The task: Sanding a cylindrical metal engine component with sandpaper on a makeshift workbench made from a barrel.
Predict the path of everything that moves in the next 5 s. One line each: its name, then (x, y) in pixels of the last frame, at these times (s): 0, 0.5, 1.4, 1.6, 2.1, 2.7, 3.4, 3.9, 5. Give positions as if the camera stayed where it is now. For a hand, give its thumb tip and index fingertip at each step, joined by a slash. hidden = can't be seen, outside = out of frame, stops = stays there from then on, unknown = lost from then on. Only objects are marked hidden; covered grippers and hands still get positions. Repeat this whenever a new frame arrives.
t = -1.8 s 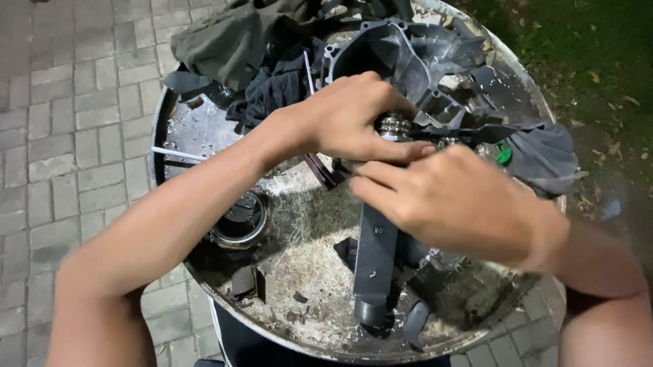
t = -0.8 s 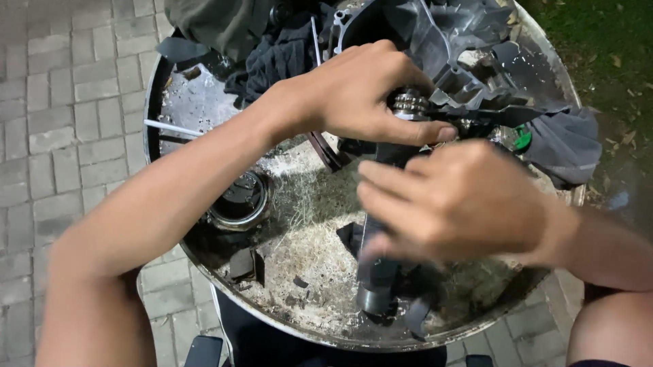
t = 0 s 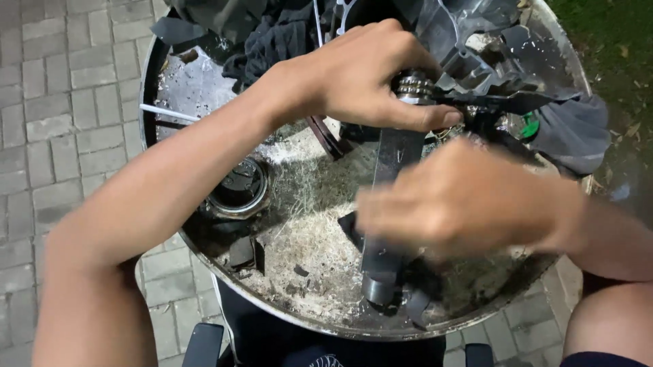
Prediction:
metal shaft with geared end: (394, 181) (393, 183) (393, 187) (392, 202) (394, 188) (396, 185) (396, 183) (390, 210) (397, 183)
left hand: (455, 119)/(388, 92) (455, 120)/(387, 89) (456, 121)/(388, 93) (456, 119)/(392, 99) (454, 123)/(391, 103) (454, 119)/(450, 82) (451, 122)/(450, 66) (453, 123)/(459, 84) (449, 123)/(386, 99)
right hand: (375, 207)/(369, 223) (367, 223)/(379, 232) (370, 314)/(381, 263) (371, 236)/(374, 201) (368, 294)/(382, 272) (372, 287)/(376, 253) (377, 270)/(369, 252) (370, 228)/(369, 187) (374, 233)/(380, 223)

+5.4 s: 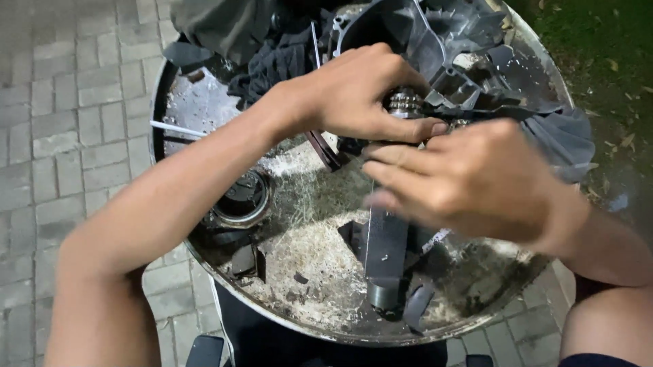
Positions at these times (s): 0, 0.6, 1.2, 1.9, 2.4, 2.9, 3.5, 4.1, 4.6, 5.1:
metal shaft with geared end: (389, 214) (390, 215) (390, 215) (390, 188) (391, 219) (391, 197) (390, 199) (391, 199) (388, 220) (390, 196)
left hand: (439, 131)/(380, 109) (439, 129)/(382, 110) (440, 129)/(381, 110) (437, 134)/(380, 114) (436, 131)/(393, 120) (438, 133)/(416, 119) (437, 135)/(397, 123) (440, 135)/(390, 122) (437, 133)/(396, 119) (436, 133)/(410, 117)
right hand: (364, 214)/(380, 191) (361, 229)/(373, 190) (364, 227)/(372, 197) (370, 268)/(383, 237) (371, 226)/(376, 206) (368, 261)/(386, 255) (368, 268)/(369, 252) (369, 269)/(372, 249) (370, 216)/(368, 204) (367, 264)/(380, 249)

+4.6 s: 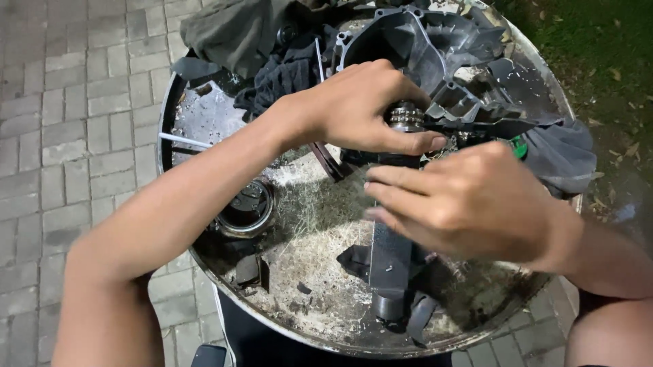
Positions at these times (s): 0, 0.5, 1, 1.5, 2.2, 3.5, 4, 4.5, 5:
metal shaft with geared end: (392, 229) (394, 205) (394, 190) (393, 209) (401, 210) (392, 208) (381, 196) (324, 178) (323, 182)
yellowish piece of sandpaper: hidden hidden hidden (428, 149) (430, 127) (406, 199) (451, 151) (443, 145) (436, 133)
left hand: (440, 144)/(399, 130) (438, 144)/(412, 128) (438, 144)/(406, 135) (435, 143)/(401, 132) (406, 137)/(380, 158) (375, 195)/(372, 201) (384, 152)/(400, 177) (310, 120)/(351, 164) (305, 123)/(374, 173)
right hand: (374, 226)/(372, 213) (371, 273)/(384, 258) (373, 256)/(379, 241) (450, 144)/(432, 143) (442, 135)/(444, 131) (435, 209)/(427, 212) (477, 178)/(467, 147) (475, 180)/(466, 139) (459, 162)/(462, 133)

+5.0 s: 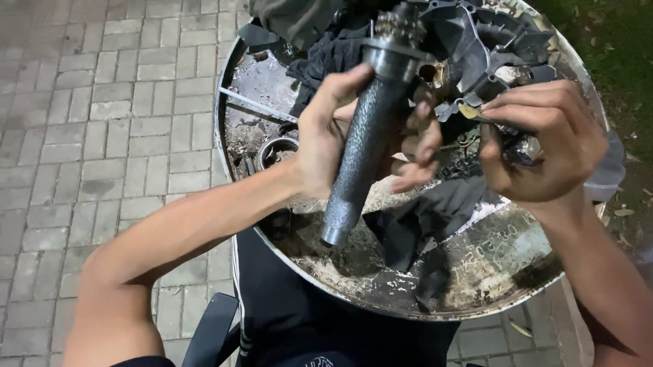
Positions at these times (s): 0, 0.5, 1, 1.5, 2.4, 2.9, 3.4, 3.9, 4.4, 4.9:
metal shaft with geared end: (369, 127) (375, 133) (374, 126) (393, 136) (392, 135) (354, 126) (340, 125) (334, 126) (347, 131) (353, 131)
yellowish piece of sandpaper: (470, 111) (464, 113) (470, 117) (477, 99) (496, 49) (414, 131) (390, 151) (397, 145) (390, 160) (352, 187)
left hand: (364, 72)/(413, 126) (361, 92)/(382, 134) (359, 82)/(399, 126) (368, 68)/(419, 114) (424, 13)/(449, 87) (385, 10)/(399, 59) (358, 11)/(373, 65) (344, 22)/(374, 61) (360, 17)/(382, 62) (373, 19)/(392, 54)
right hand: (488, 139)/(494, 115) (475, 146)/(486, 118) (483, 135)/(493, 122) (481, 67)/(512, 42) (504, 47)/(529, 49) (424, 126)/(420, 129) (392, 159)/(395, 149) (376, 169)/(389, 147) (379, 163)/(377, 157) (347, 208)/(353, 189)

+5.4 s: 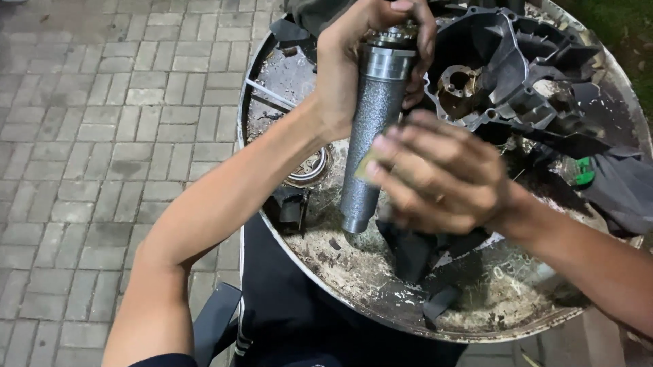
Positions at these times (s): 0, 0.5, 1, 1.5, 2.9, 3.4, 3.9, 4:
metal shaft with geared end: (373, 124) (366, 121) (359, 125) (358, 128) (355, 127) (346, 126) stops
yellowish piece of sandpaper: (369, 166) (367, 166) (369, 168) (396, 154) (349, 193) (357, 196) (352, 207) (368, 183)
left hand: (398, 8)/(424, 45) (389, 6)/(408, 52) (376, 11)/(396, 55) (375, 12)/(394, 60) (367, 11)/(390, 61) (353, 8)/(377, 62) (345, 13)/(371, 67) (345, 15)/(371, 67)
right hand: (369, 206)/(369, 179) (357, 186)/(367, 183) (363, 171)/(376, 168) (389, 163)/(385, 171) (350, 195)/(347, 207) (353, 197)/(353, 208) (353, 200)/(349, 217) (358, 176)/(359, 192)

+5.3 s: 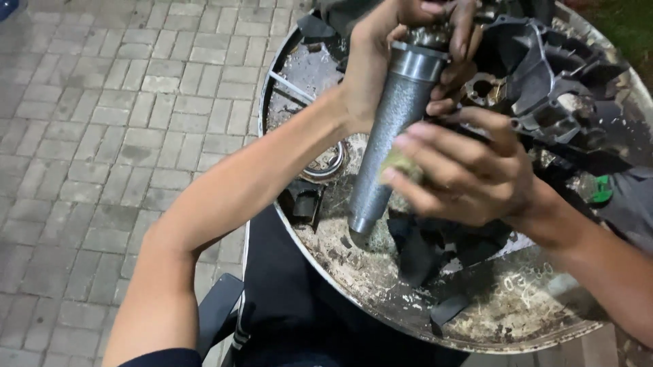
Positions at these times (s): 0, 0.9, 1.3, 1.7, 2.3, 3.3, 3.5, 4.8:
metal shaft with geared end: (394, 126) (396, 126) (398, 127) (403, 126) (400, 131) (401, 134) (402, 128) (430, 132)
yellowish piece of sandpaper: (398, 166) (394, 161) (375, 180) (387, 160) (403, 146) (400, 151) (389, 160) (386, 187)
left hand: (434, 11)/(454, 55) (445, 9)/(460, 50) (436, 7)/(455, 38) (439, 4)/(460, 45) (454, 15)/(459, 62) (450, 13)/(463, 59) (452, 14)/(461, 57) (497, 15)/(496, 58)
right hand: (380, 163)/(391, 170) (381, 174)/(388, 173) (377, 177)/(374, 185) (391, 172)/(385, 173) (414, 162)/(399, 163) (402, 178)/(395, 170) (399, 170)/(392, 169) (390, 191)/(385, 195)

